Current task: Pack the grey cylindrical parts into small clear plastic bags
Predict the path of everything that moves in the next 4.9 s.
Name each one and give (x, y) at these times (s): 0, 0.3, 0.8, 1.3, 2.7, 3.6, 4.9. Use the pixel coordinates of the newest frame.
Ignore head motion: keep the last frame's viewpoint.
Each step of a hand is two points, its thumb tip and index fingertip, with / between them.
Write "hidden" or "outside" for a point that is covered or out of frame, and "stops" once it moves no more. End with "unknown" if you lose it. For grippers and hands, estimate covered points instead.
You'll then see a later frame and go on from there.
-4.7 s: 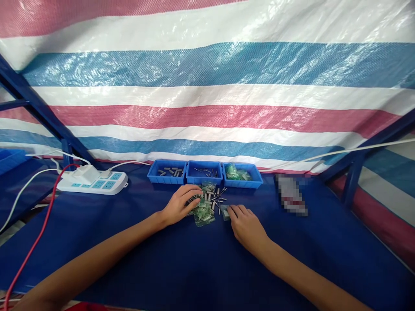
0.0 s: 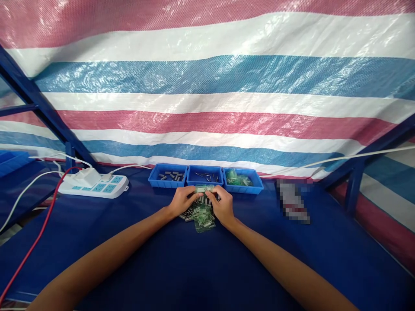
small clear green-tinted plastic bag: (204, 189) (201, 191) (202, 187) (202, 190) (208, 175) stops
left hand: (202, 194)/(196, 198) (200, 193)/(197, 200) (199, 191)/(196, 200) (200, 193)/(195, 201) (199, 190)/(197, 178) (198, 189)/(199, 184) (197, 189)/(199, 186)
right hand: (208, 191)/(212, 199) (208, 191)/(206, 189) (207, 192)/(208, 197) (206, 193)/(204, 193) (215, 179)/(212, 182) (219, 198)/(221, 197) (226, 209)/(228, 214)

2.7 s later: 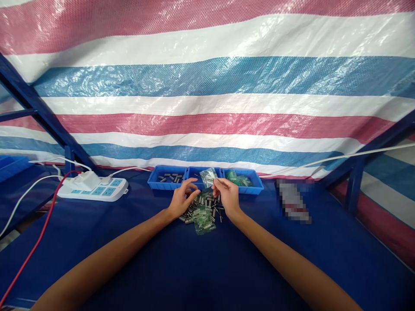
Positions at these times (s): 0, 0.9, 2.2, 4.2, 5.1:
left hand: (199, 192)/(197, 180) (198, 191)/(199, 186) (197, 191)/(199, 188) (199, 191)/(199, 192) (199, 194)/(200, 196)
right hand: (215, 180)/(212, 183) (220, 199)/(222, 198) (227, 210)/(229, 216) unknown

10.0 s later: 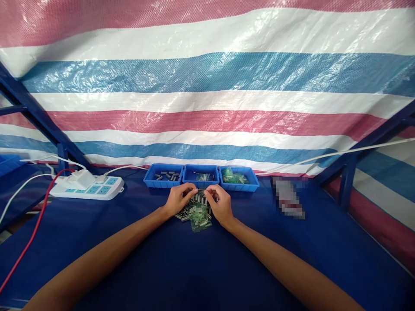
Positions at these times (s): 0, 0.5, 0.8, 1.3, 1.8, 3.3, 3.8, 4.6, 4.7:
small clear green-tinted plastic bag: (203, 176) (203, 176) (203, 176) (203, 176) (203, 176) (219, 157) hidden hidden hidden
right hand: (207, 191)/(206, 193) (204, 194)/(202, 195) (206, 193)/(203, 195) (204, 194)/(204, 200) (202, 195)/(204, 203) (223, 159)/(227, 159) (212, 175)/(211, 179) (205, 191)/(203, 194) (205, 192)/(203, 195)

